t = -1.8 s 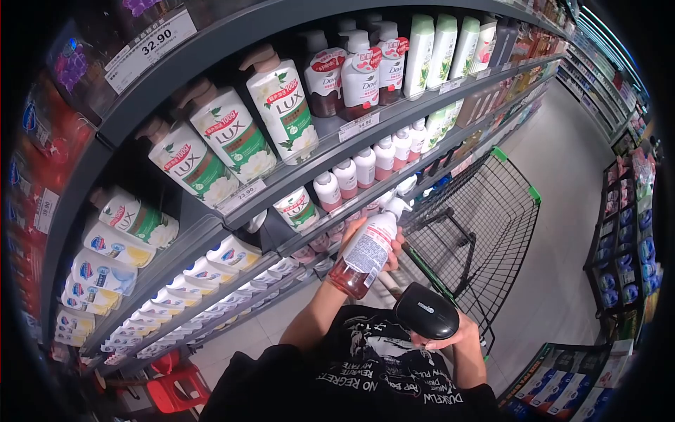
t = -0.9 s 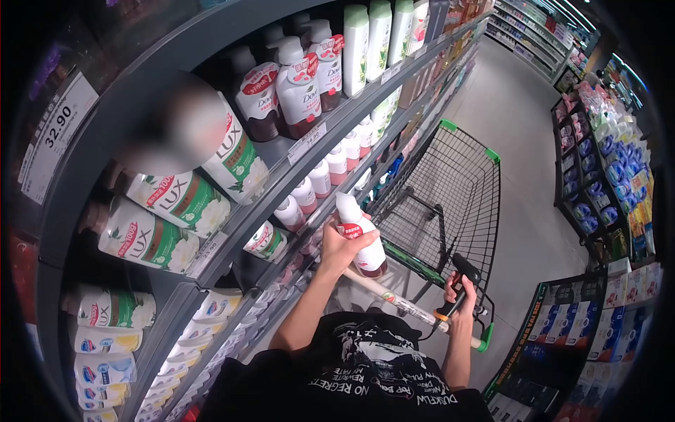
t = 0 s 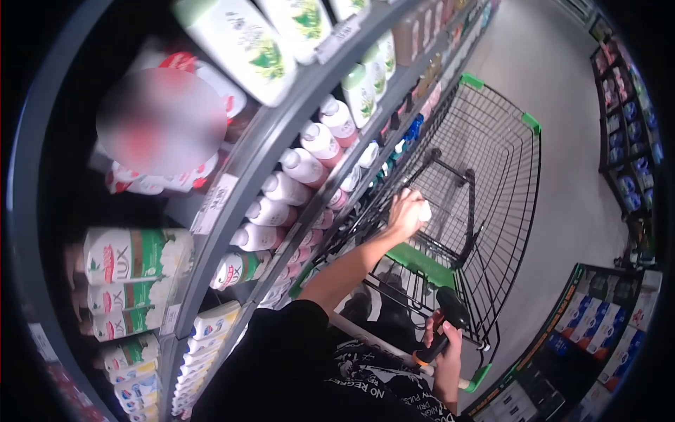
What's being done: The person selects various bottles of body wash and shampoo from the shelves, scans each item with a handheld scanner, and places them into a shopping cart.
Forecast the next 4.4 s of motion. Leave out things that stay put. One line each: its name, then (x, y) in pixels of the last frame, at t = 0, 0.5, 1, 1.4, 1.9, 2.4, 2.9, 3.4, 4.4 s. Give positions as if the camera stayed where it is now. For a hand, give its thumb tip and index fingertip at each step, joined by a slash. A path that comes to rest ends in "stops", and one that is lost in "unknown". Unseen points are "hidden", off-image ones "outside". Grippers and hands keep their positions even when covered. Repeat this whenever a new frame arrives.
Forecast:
white Dove pump bottle: (420, 212) (401, 210) (400, 213) (402, 200) stops
white Dove pump bottle: (166, 160) (166, 160) (166, 160) (166, 160) (166, 160) (161, 161) (155, 219) (304, 284) (327, 273)
black handheld barcode scanner: (449, 311) (458, 304) (455, 300) (449, 292) (373, 310) (388, 302) (389, 301) (415, 297) (396, 321)
left hand: (420, 222)/(422, 207) (402, 222)/(403, 210) (398, 217)/(389, 214) (400, 205)/(400, 193) (187, 201)/(147, 205) (200, 145)/(133, 184) (199, 197)/(133, 221) (270, 271)/(306, 251) (311, 245)/(340, 252)
right hand: (447, 323)/(437, 315) (449, 321)/(442, 307) (447, 317)/(440, 308) (437, 310)/(436, 299) (380, 337)/(368, 323) (389, 327)/(377, 316) (394, 328)/(378, 316) (422, 327)/(405, 315) (406, 352)/(387, 339)

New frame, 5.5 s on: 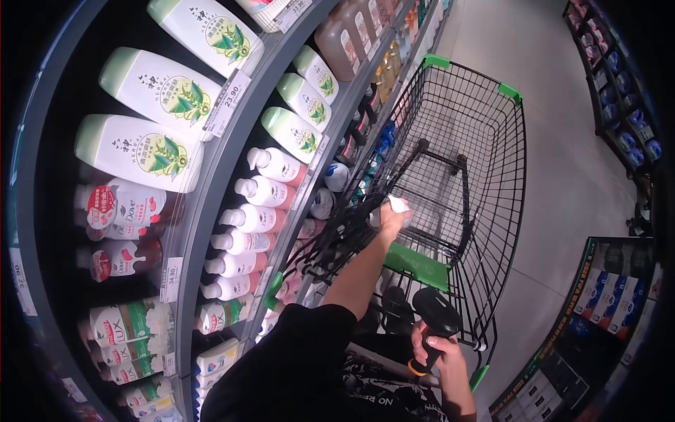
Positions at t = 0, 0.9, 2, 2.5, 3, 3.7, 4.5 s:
white Dove pump bottle: (399, 210) (398, 222) (422, 172) stops
black handheld barcode scanner: (435, 314) (420, 306) (429, 286) (442, 231) (467, 169) (481, 123) (506, 78)
black and green shopping cart: (438, 190) (438, 190) (441, 185) (453, 145) (452, 99) (464, 73) (486, 44)
left hand: (413, 213)/(406, 203) (398, 216)/(393, 214) (340, 281)/(335, 262) (364, 240)/(357, 212) (388, 176)/(379, 155) (410, 124)/(406, 110) (453, 85)/(445, 72)
right hand: (433, 341)/(421, 329) (420, 332)/(412, 326) (420, 300)/(418, 291) (434, 243)/(437, 242) (473, 177)/(458, 188) (489, 132)/(476, 140) (509, 86)/(506, 93)

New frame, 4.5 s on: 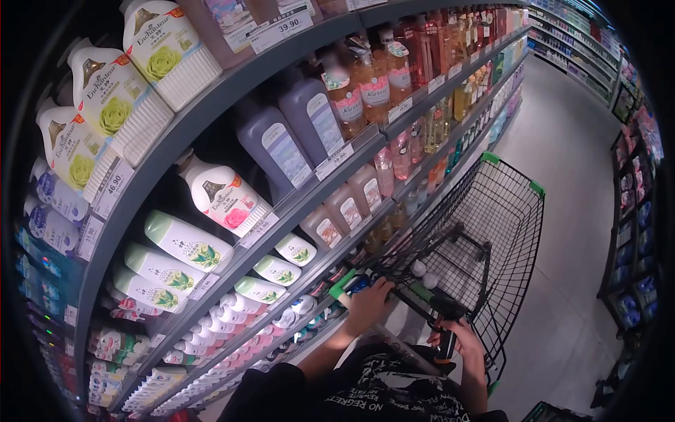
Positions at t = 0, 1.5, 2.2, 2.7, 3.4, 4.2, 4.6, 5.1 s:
clear pink pump bottle: (384, 171) (384, 171) (384, 171) (392, 174) (400, 173) (426, 165) (436, 176) (432, 181)
black handheld barcode scanner: (448, 311) (474, 246) (495, 226) (504, 216) (504, 217) (504, 217) (505, 215) (514, 214)
black and green shopping cart: (469, 248) (476, 216) (489, 203) stops
left hand: (390, 303)/(391, 287) (422, 243)/(418, 230) (408, 190)/(398, 179) (394, 148)/(384, 157) (408, 163)/(398, 160) (412, 158)/(395, 153) (397, 165)/(391, 154) (390, 143)/(406, 145)
right hand: (443, 323)/(439, 325) (471, 253)/(468, 258) (488, 233)/(489, 237) (498, 223)/(497, 227) (498, 223)/(498, 226) (497, 223)/(497, 226) (501, 220)/(499, 223) (517, 235)/(504, 222)

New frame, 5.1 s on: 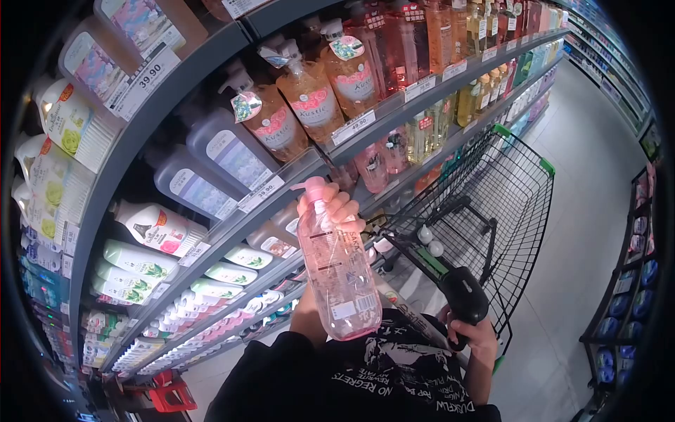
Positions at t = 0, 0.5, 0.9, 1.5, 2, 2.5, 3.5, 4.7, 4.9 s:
clear pink pump bottle: (337, 266) (346, 259) (372, 230) (466, 214) (451, 255) stops
clear pink pump bottle: (372, 169) (372, 169) (372, 169) (372, 169) (372, 169) (372, 169) (380, 165) (379, 255) (389, 254)
black handheld barcode scanner: (464, 296) (440, 327) (483, 290) (481, 291) (477, 288) (478, 285) (480, 287) (455, 325) (458, 311)
left hand: (304, 198)/(322, 204) (310, 196)/(329, 202) (347, 181)/(362, 173) (480, 209)/(476, 196) (458, 252)/(460, 248) (459, 265)/(462, 262) (382, 141)/(364, 154) (324, 201)/(345, 208) (341, 199)/(358, 208)
right hand: (452, 327)/(449, 299) (444, 369)/(423, 332) (481, 310)/(471, 300) (474, 306)/(467, 300) (469, 304)/(466, 298) (472, 299)/(467, 295) (475, 296)/(469, 295) (452, 359)/(444, 326) (461, 344)/(448, 323)

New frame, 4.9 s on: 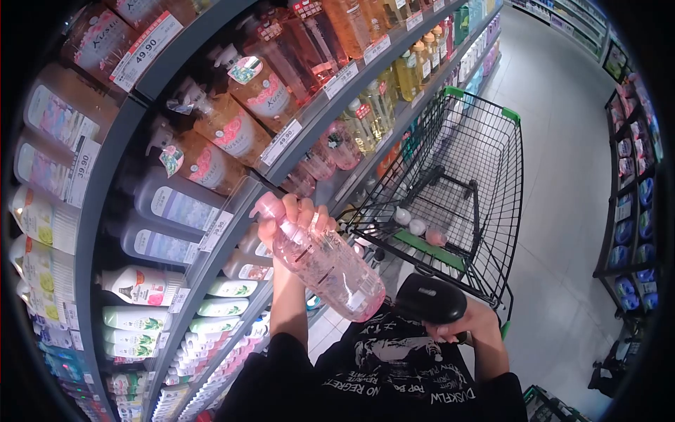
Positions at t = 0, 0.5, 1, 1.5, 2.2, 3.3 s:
clear pink pump bottle: (326, 266) (406, 191) (452, 213) (459, 232) (468, 223) (468, 223)
black handheld barcode scanner: (430, 301) (479, 274) (476, 270) (472, 266) (474, 258) (440, 211)
left hand: (268, 224)/(290, 226) (405, 183)/(398, 175) (463, 205)/(459, 200) (463, 239)/(466, 232) (432, 208)/(435, 200) (386, 218)/(383, 224)
right hand: (440, 335)/(423, 314) (473, 293)/(466, 284) (469, 289)/(463, 283) (465, 283)/(462, 279) (468, 271)/(464, 270) (434, 227)/(431, 222)

